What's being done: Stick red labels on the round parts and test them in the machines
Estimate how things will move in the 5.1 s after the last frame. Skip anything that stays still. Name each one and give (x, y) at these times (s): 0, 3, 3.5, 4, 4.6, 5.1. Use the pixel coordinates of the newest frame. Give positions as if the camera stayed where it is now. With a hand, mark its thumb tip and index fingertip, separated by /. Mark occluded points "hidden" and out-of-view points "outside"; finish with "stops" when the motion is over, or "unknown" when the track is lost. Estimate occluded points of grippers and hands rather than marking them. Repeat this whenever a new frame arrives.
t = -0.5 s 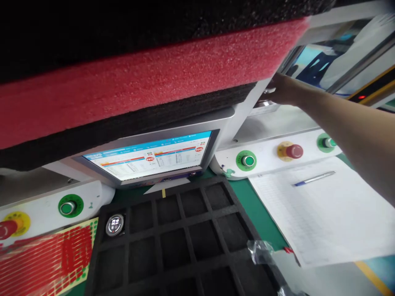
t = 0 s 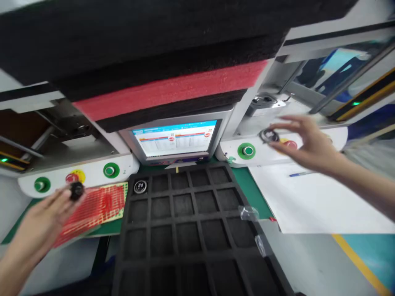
round black and silver watch case: (76, 192) outside outside outside outside outside
round black and silver watch case: (269, 136) (212, 228) stops
left hand: (80, 191)/(85, 192) outside outside outside outside unknown
right hand: (262, 139)/(270, 129) outside outside outside outside outside

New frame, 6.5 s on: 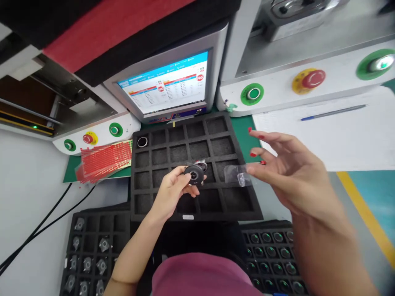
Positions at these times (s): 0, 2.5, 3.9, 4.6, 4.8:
round black and silver watch case: (202, 165) (202, 165) (192, 222) (191, 231) (189, 234)
left hand: (198, 174)/(196, 176) (154, 109)/(157, 125) (185, 235)/(186, 228) (184, 245)/(187, 236) (186, 246)/(187, 240)
right hand: (245, 169)/(260, 140) (337, 192)/(380, 184) (189, 233)/(194, 216) (194, 245)/(208, 246) (193, 251)/(205, 255)

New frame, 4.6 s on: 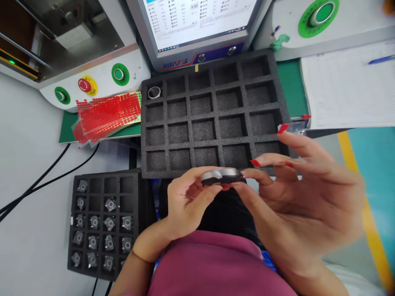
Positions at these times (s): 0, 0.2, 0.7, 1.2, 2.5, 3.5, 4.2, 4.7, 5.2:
round black and silver watch case: (222, 177) (220, 180) (219, 183) (217, 178) (215, 177) (171, 146) (196, 146) (223, 159) (223, 162)
clear plastic film: (297, 127) (297, 127) (297, 127) (297, 127) (297, 127) (297, 127) (311, 127) (230, 158) (223, 161)
left hand: (223, 185)/(226, 176) (223, 188)/(231, 177) (225, 192)/(229, 181) (221, 186)/(224, 178) (220, 184)/(225, 174) (178, 146)/(176, 142) (210, 147)/(202, 146) (204, 152)/(236, 152) (225, 162)/(239, 157)
right hand: (239, 184)/(301, 161) (237, 190)/(306, 169) (235, 193)/(290, 170) (232, 187)/(275, 165) (239, 186)/(313, 169) (315, 133)/(378, 117) (336, 123)/(339, 132) (245, 153)/(246, 162) (236, 154)/(237, 162)

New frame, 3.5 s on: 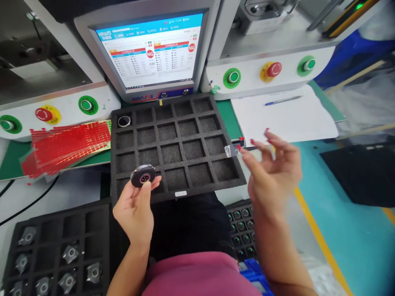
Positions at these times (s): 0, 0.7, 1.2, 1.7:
round black and silver watch case: (143, 175) (165, 174) (185, 185) (185, 188)
clear plastic film: (233, 150) (236, 155) (188, 185) (184, 187)
left hand: (148, 177)/(147, 172) (174, 175)/(170, 173) (167, 182)/(195, 177) (183, 190)/(197, 182)
right hand: (241, 159)/(267, 148) (249, 152)/(251, 158) (199, 179)/(200, 187) (193, 180)/(194, 187)

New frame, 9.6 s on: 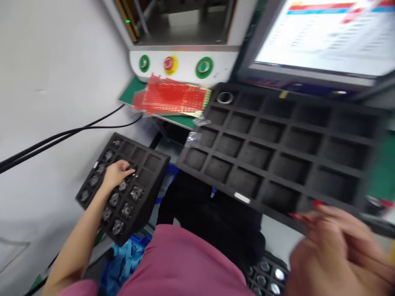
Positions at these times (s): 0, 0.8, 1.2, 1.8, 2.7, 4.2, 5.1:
round black and silver watch case: (131, 171) (270, 204) (257, 199) (265, 189) (274, 204) (270, 205) (275, 216)
left hand: (138, 168)/(128, 167) (291, 218)/(278, 211) (271, 212)/(272, 194) (269, 178)/(276, 179) (281, 189)/(280, 199) (273, 196)/(274, 199) (285, 208)/(274, 226)
right hand: (317, 213)/(320, 222) (295, 231)/(308, 242) (285, 220)/(291, 226) (316, 225)/(322, 238) (269, 219)/(279, 227) (265, 219)/(274, 224) (254, 216)/(274, 200)

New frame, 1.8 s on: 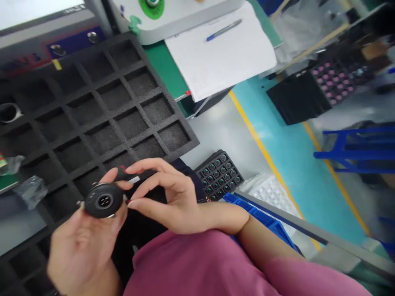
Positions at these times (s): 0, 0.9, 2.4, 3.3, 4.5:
round black and silver watch case: (104, 200) (107, 214) (109, 216) (113, 226) (111, 246)
left hand: (89, 194)/(111, 175) (83, 208)/(119, 194) (91, 217)/(118, 197) (106, 215)/(129, 225) (118, 254)/(123, 219)
right hand: (126, 206)/(139, 208) (123, 224)/(116, 238) (124, 226)/(116, 236) (107, 243)/(97, 217) (107, 240)/(79, 264)

